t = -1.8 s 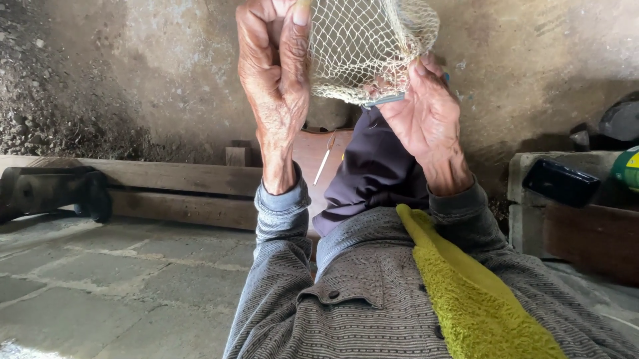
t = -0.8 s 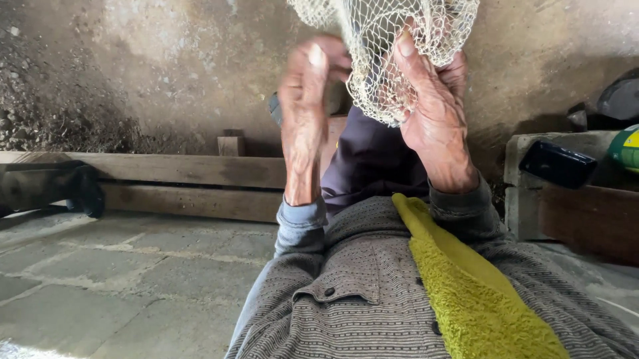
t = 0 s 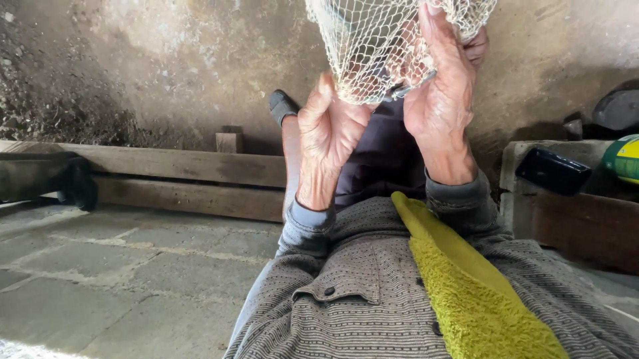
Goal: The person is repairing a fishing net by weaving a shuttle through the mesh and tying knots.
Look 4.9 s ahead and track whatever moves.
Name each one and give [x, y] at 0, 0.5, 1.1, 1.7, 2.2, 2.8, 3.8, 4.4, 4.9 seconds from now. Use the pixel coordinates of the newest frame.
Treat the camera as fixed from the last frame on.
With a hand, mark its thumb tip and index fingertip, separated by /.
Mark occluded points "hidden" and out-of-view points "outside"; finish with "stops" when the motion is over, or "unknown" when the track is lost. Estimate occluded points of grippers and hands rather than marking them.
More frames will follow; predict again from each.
white fishing net: [384, 48] [361, 50] [344, 49] [341, 51] [338, 54] [338, 53] [332, 59] [337, 62] [337, 63]
left hand: [332, 82]/[346, 57] [330, 72]/[316, 85] [296, 58]/[301, 38] [298, 61]/[298, 38] [301, 60]/[304, 38] [299, 63]/[302, 47] [285, 67]/[286, 47] [281, 67]/[283, 44] [286, 69]/[289, 40]
right hand: [429, 22]/outside [429, 26]/[425, 4] [398, 25]/[395, 15] [401, 33]/[395, 20] [367, 84]/[368, 69] [359, 96]/[373, 45] [355, 134]/[357, 92] [381, 92]/[377, 64] [375, 105]/[376, 72]

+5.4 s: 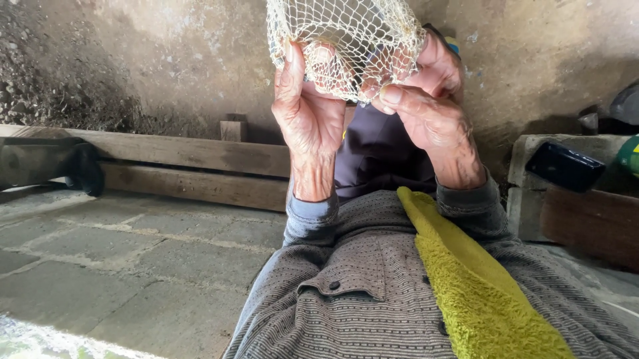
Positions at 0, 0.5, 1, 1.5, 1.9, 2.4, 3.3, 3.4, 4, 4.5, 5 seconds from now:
white fishing net: [345, 48] [353, 47] [359, 53] [362, 50] [360, 51] [361, 54] [349, 51] [345, 57] [329, 55] [339, 52] [338, 52]
left hand: [293, 50]/[298, 18] [291, 35]/[309, 13] [266, 56]/[334, 42] [299, 129]/[296, 117] [341, 104]/[330, 96] [333, 100]/[329, 95] [303, 69]/[315, 47] [299, 71]/[319, 41] [281, 67]/[285, 43] [286, 58]/[298, 39] [289, 56]/[302, 37]
right hand: [387, 92]/[392, 59] [411, 90]/[399, 37] [409, 90]/[387, 77] [419, 87]/[377, 56] [418, 103]/[380, 62] [426, 97]/[387, 66] [423, 69]/[392, 29] [417, 73]/[384, 44] [380, 82]/[388, 70] [392, 65]/[390, 49] [392, 61]/[391, 51]

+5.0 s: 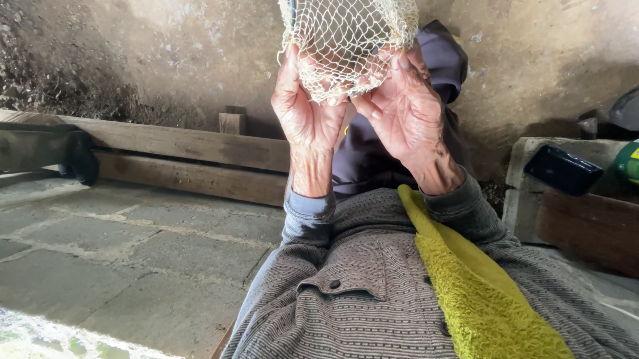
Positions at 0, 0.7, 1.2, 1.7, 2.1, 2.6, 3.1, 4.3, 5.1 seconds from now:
white fishing net: [344, 48] [340, 44] [336, 41] [342, 38] [343, 41] [342, 47] [336, 51] [353, 54] [315, 43]
left hand: [294, 50]/[307, 31] [292, 50]/[304, 28] [301, 47]/[300, 23] [279, 39]/[291, 10] [282, 38]/[302, 7] [289, 39]/[300, 19] [287, 42]/[298, 16] [310, 53]/[314, 24] [222, 96]/[210, 66]
right hand: [399, 60]/[398, 49] [394, 61]/[395, 46] [399, 62]/[406, 66] [400, 59]/[398, 35] [402, 56]/[405, 47] [401, 50]/[395, 34] [398, 50]/[389, 30] [389, 63]/[389, 61] [474, 2]/outside

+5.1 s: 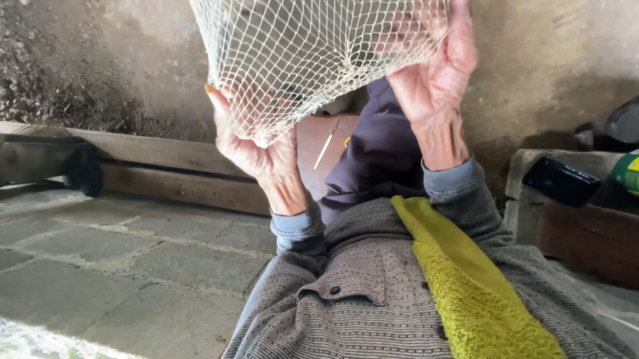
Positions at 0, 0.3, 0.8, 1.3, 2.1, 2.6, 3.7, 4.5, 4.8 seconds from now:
white fishing net: [315, 55] [330, 47] [339, 35] [279, 45] [251, 29] [238, 35] [234, 27] [335, 46] [362, 26]
left hand: [227, 104]/[216, 76] [236, 75]/[252, 41] [316, 86]/[301, 47] [250, 122]/[234, 111] [155, 94]/[155, 61] [169, 86]/[152, 61] [186, 97]/[147, 77] [301, 76]/[311, 53] [256, 74]/[262, 58]
right hand: [462, 16]/outside [445, 19]/outside [390, 59]/[413, 40] outside [370, 89]/[377, 96] [316, 143]/[323, 137] [355, 99]/[354, 94] [381, 78]/[375, 59] [495, 23]/outside

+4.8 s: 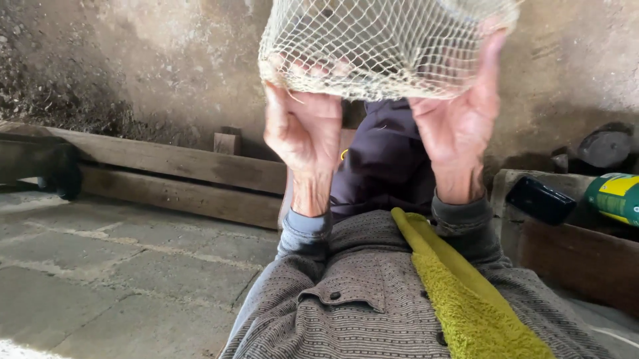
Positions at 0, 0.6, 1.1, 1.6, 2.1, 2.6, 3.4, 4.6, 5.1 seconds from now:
white fishing net: [379, 48] [331, 55] [359, 43] [373, 52] [354, 62] [342, 70] [358, 70] [364, 72] [393, 44]
left hand: [273, 86]/[280, 71] [298, 71]/[306, 38] [283, 69]/[285, 25] [364, 74]/[350, 38] [321, 63]/[312, 37] [315, 60]/[313, 35] [325, 65]/[321, 41] [323, 61]/[327, 44] [318, 93]/[349, 99]
right hand: [502, 54]/[462, 21] [379, 83]/[371, 83] [429, 68]/[438, 54] [413, 77]/[446, 54] [414, 68]/[422, 56] [390, 89]/[397, 61] [409, 71]/[430, 41] [408, 77]/[422, 55] [430, 56]/[443, 22]

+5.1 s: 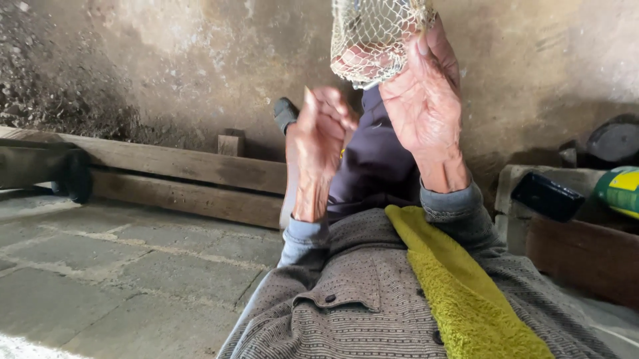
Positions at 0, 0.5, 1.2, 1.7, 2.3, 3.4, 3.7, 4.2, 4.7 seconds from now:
white fishing net: [379, 42] [370, 21] [369, 19] [368, 29] [375, 30] [372, 35] [374, 36] [387, 38] [399, 37]
thin white netting shuttle: hidden [318, 160] [325, 149] [325, 157] [327, 157] [322, 148] stops
left hand: [308, 93]/[339, 98] [409, 167]/[410, 166] [325, 147]/[324, 142] [326, 169]/[319, 162] [323, 173]/[322, 167] [348, 152]/[352, 151] [348, 156]/[352, 146] [355, 160]/[349, 145] [371, 142]/[370, 137]
right hand: [417, 53]/[428, 18] [444, 13]/outside [449, 14]/outside [452, 25]/outside [456, 30]/outside [446, 30]/outside [448, 32]/outside [464, 33]/outside [479, 39]/outside

